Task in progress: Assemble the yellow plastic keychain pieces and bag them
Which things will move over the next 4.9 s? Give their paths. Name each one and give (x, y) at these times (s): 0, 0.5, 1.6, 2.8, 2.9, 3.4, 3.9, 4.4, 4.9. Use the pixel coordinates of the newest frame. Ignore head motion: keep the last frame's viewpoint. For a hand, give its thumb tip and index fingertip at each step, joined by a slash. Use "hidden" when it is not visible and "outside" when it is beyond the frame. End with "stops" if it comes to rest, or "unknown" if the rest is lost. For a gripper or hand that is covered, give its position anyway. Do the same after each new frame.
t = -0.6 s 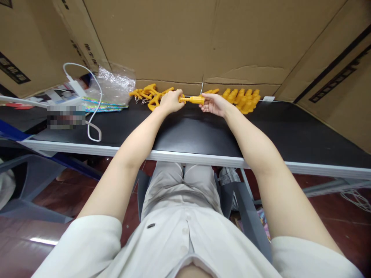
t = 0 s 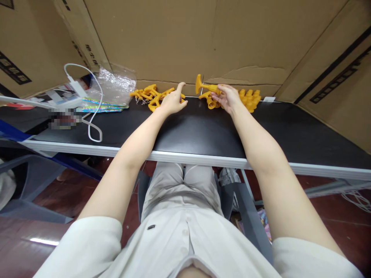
yellow corkscrew with sleeve: (208, 86) (203, 97) (203, 97) (203, 99) (203, 99) (203, 99) (203, 99) (203, 99) hidden
yellow plastic sleeve: hidden hidden hidden hidden hidden (231, 107) (225, 109) (206, 110) (203, 110)
left hand: (184, 103)/(186, 84) (183, 105)/(186, 92) (184, 105)/(188, 96) (184, 105)/(187, 99) (184, 105)/(187, 99) (183, 104)/(186, 98) (162, 100)/(162, 95) (158, 108)/(160, 104) (168, 100)/(168, 95)
right hand: (215, 87)/(214, 85) (204, 107)/(200, 101) (201, 107)/(201, 97) (236, 95)/(236, 96) (237, 98)/(236, 95) (225, 100)/(230, 95) (221, 105)/(225, 100) (206, 105)/(205, 99) (202, 107)/(203, 98)

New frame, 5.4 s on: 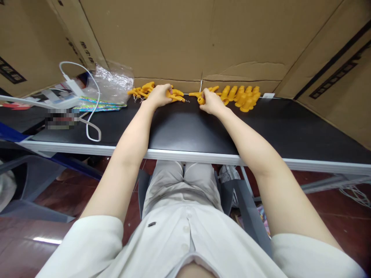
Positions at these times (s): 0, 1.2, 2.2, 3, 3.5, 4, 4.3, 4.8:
left hand: (170, 101)/(172, 95) (179, 105)/(178, 101) (177, 106)/(177, 102) (178, 105)/(180, 100) (178, 104)/(180, 99) (180, 104)/(181, 98) (181, 104)/(182, 98) (185, 104)/(181, 98)
right hand: (203, 107)/(199, 98) (196, 106)/(192, 101) (194, 88)/(194, 102) (198, 87)/(198, 106) (193, 92)/(197, 101) (198, 88)/(198, 103) stops

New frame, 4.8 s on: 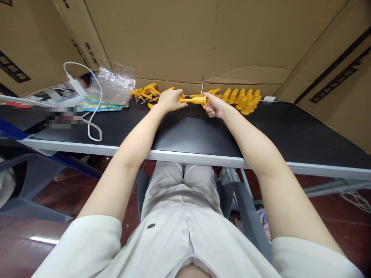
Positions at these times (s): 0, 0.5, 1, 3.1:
yellow plastic sleeve: (199, 100) (197, 99) (196, 99) (212, 88)
yellow T-handle with metal spiral: (184, 100) (182, 99) (182, 99) (198, 83)
left hand: (186, 106)/(182, 100) (184, 105)/(181, 98) (183, 105)/(180, 99) (178, 102)/(180, 90)
right hand: (199, 88)/(201, 105) (199, 89)/(199, 104) (198, 102)/(199, 99) (196, 89)/(201, 83)

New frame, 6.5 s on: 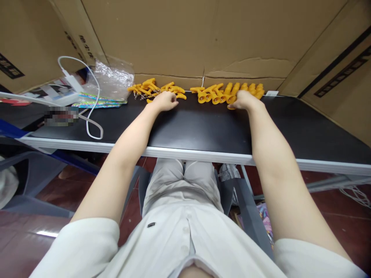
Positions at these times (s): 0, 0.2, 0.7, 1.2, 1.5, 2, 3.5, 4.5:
yellow plastic sleeve: (232, 106) (229, 106) (224, 107) (218, 105) (205, 101) (197, 101) (198, 99) (200, 96)
yellow T-handle with metal spiral: hidden hidden (160, 97) (181, 97) (183, 100) (185, 100) (182, 97) (183, 96)
left hand: (176, 103)/(174, 106) (159, 98)/(160, 98) (161, 101)/(161, 97) (177, 101)/(179, 100) (179, 103)/(181, 102) (182, 102)/(186, 100) (178, 102)/(181, 97) (180, 101)/(182, 95)
right hand: (227, 108)/(236, 101) (225, 110)/(231, 102) (220, 110)/(223, 102) (216, 108)/(216, 100) (211, 104)/(206, 99) (198, 105)/(194, 101) (195, 100)/(204, 97) (198, 83)/(200, 100)

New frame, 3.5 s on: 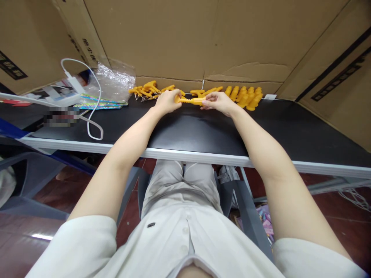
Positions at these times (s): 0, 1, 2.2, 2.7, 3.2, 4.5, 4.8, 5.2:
right hand: (195, 103)/(204, 100) (198, 86)/(200, 103) (198, 96)/(202, 101) (197, 93)/(201, 102) (200, 85)/(200, 102) (199, 82)/(198, 101) (195, 94)/(200, 100) (195, 92)/(200, 99)

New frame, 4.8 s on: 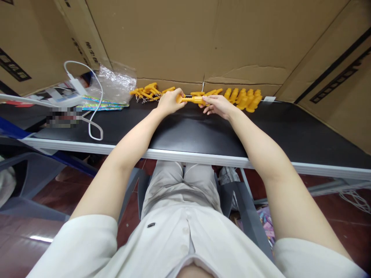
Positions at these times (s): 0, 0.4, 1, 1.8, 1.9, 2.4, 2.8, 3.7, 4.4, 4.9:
yellow plastic sleeve: (197, 100) (198, 100) (199, 100) (206, 79) (202, 86) (195, 101) stops
yellow T-handle with metal spiral: (183, 100) (183, 100) (184, 100) (193, 79) (193, 83) (196, 90) stops
left hand: (183, 104)/(183, 98) (183, 104)/(183, 99) (183, 104)/(184, 99) (175, 100)/(177, 84) (175, 102)/(178, 88) (178, 105)/(182, 97) (179, 105)/(183, 100) (176, 111)/(179, 102) (175, 109)/(174, 108) (177, 98)/(178, 93)
right hand: (195, 96)/(200, 101) (196, 94)/(200, 101) (197, 90)/(199, 101) (195, 84)/(199, 76) (195, 91)/(193, 83) (194, 104)/(192, 96) (198, 104)/(196, 92) (194, 101)/(200, 94) (201, 100)/(199, 96) (207, 92)/(206, 91)

